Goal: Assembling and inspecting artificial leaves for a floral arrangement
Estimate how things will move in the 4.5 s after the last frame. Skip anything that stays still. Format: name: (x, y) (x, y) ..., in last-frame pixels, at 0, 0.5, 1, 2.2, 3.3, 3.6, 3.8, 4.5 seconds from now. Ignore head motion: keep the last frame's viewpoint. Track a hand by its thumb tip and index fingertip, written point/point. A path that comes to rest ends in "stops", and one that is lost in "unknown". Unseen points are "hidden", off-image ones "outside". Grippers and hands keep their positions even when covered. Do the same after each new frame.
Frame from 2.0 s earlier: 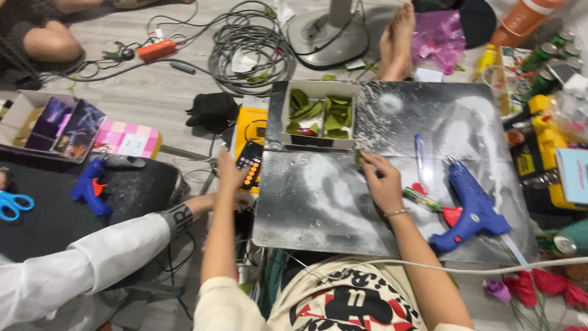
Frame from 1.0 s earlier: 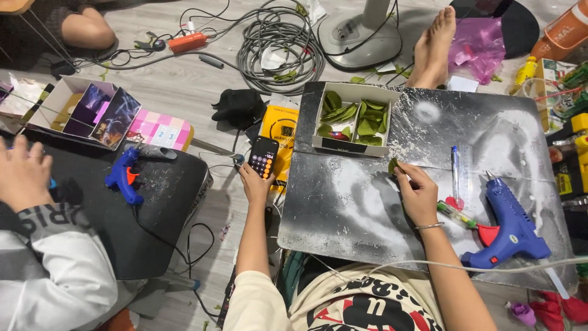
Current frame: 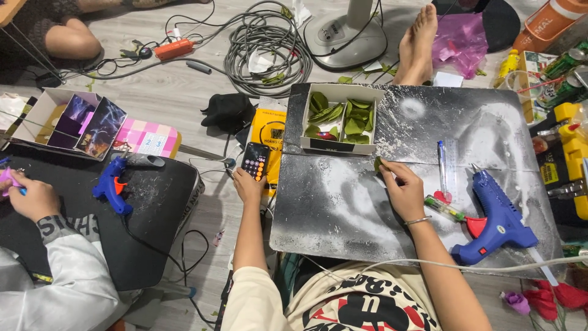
green artificial leaf: (378, 164) (388, 161) stops
left hand: (264, 179)/(240, 169) (371, 166)/(369, 158) (384, 162)/(381, 162) (385, 168)/(385, 173) (383, 166)/(387, 164) (383, 165)/(385, 169) (384, 165)/(384, 173) (386, 164)/(382, 178)
right hand: (382, 169)/(379, 161) (392, 164)/(388, 159) (390, 165)/(385, 162) (391, 167)/(385, 163) (390, 168)/(382, 162) (388, 166)/(383, 159) (389, 166)/(385, 161) (392, 165)/(392, 159)

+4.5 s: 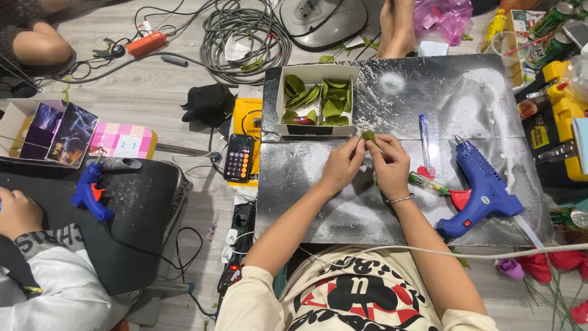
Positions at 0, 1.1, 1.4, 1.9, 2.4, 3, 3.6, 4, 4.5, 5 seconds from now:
small blue-handled tool: (375, 177) (378, 178) (375, 181) (377, 179) (388, 173) (377, 179) (378, 176) (391, 169) (380, 178) (379, 178)
left hand: (363, 143)/(361, 157) (360, 148)/(361, 137) (359, 144)/(363, 151) (362, 143)/(361, 158) (355, 140)/(359, 154) (358, 146)/(363, 134) (359, 144)/(362, 154) (351, 141)/(356, 155) (361, 147)/(365, 143) (361, 146)/(363, 155)
right hand: (370, 143)/(370, 137) (368, 148)/(360, 146) (365, 144)/(362, 139) (371, 141)/(371, 132) (389, 136)/(391, 116) (366, 146)/(361, 138) (373, 141)/(371, 134) (394, 134)/(392, 123) (367, 147)/(360, 137) (368, 147)/(364, 140)

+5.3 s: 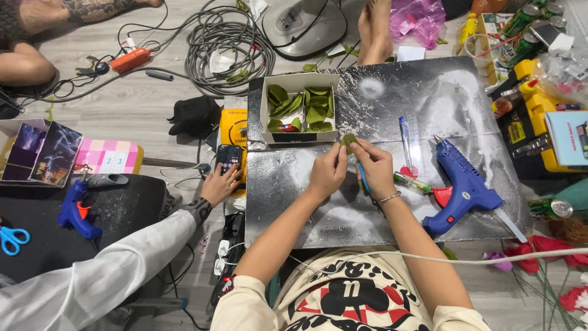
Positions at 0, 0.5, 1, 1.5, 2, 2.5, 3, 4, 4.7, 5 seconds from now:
green artificial leaf: (348, 140) (341, 138) (350, 143) (347, 140) (348, 142) (348, 143) (352, 141) (344, 141) (333, 135) (341, 143)
left hand: (345, 149)/(347, 160) (335, 145)/(341, 159) (342, 151)/(346, 151) (344, 149)/(346, 160) (341, 147)/(346, 158) (347, 148)/(350, 160) (349, 148)/(349, 161) (339, 147)/(344, 162) (330, 147)/(335, 158) (337, 151)/(340, 163)
right hand: (354, 147)/(352, 140) (354, 145)/(349, 130) (349, 149)/(343, 143) (350, 145)/(351, 138) (362, 141)/(362, 123) (351, 147)/(348, 142) (354, 142)/(355, 133) (346, 152)/(343, 140) (362, 145)/(362, 126) (346, 155)/(340, 144)

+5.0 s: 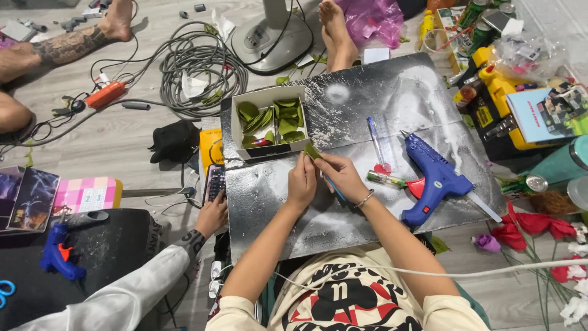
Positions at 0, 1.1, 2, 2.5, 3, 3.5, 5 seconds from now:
green artificial leaf: (311, 151) (314, 153) (319, 157) (317, 153) (310, 154) (316, 158) (321, 157)
small blue-handled tool: (336, 190) hidden hidden hidden (336, 195) hidden (337, 169)
right hand: (317, 161)/(310, 152) (319, 160)/(314, 153) (314, 160)/(310, 151) (320, 149)/(319, 142) (318, 162)/(311, 151) (312, 160)/(308, 151) (320, 158)/(315, 149)

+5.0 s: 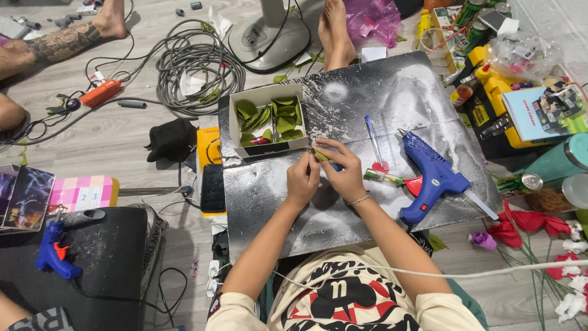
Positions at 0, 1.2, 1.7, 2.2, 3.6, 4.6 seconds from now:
small blue-handled tool: (335, 166) (331, 189) (335, 166) (336, 161) (329, 165) (327, 166)
left hand: (312, 157)/(315, 170) (308, 156)/(313, 166) (308, 156)/(312, 170) (249, 118)/(257, 120) (257, 104)/(256, 101) (258, 116)/(257, 111)

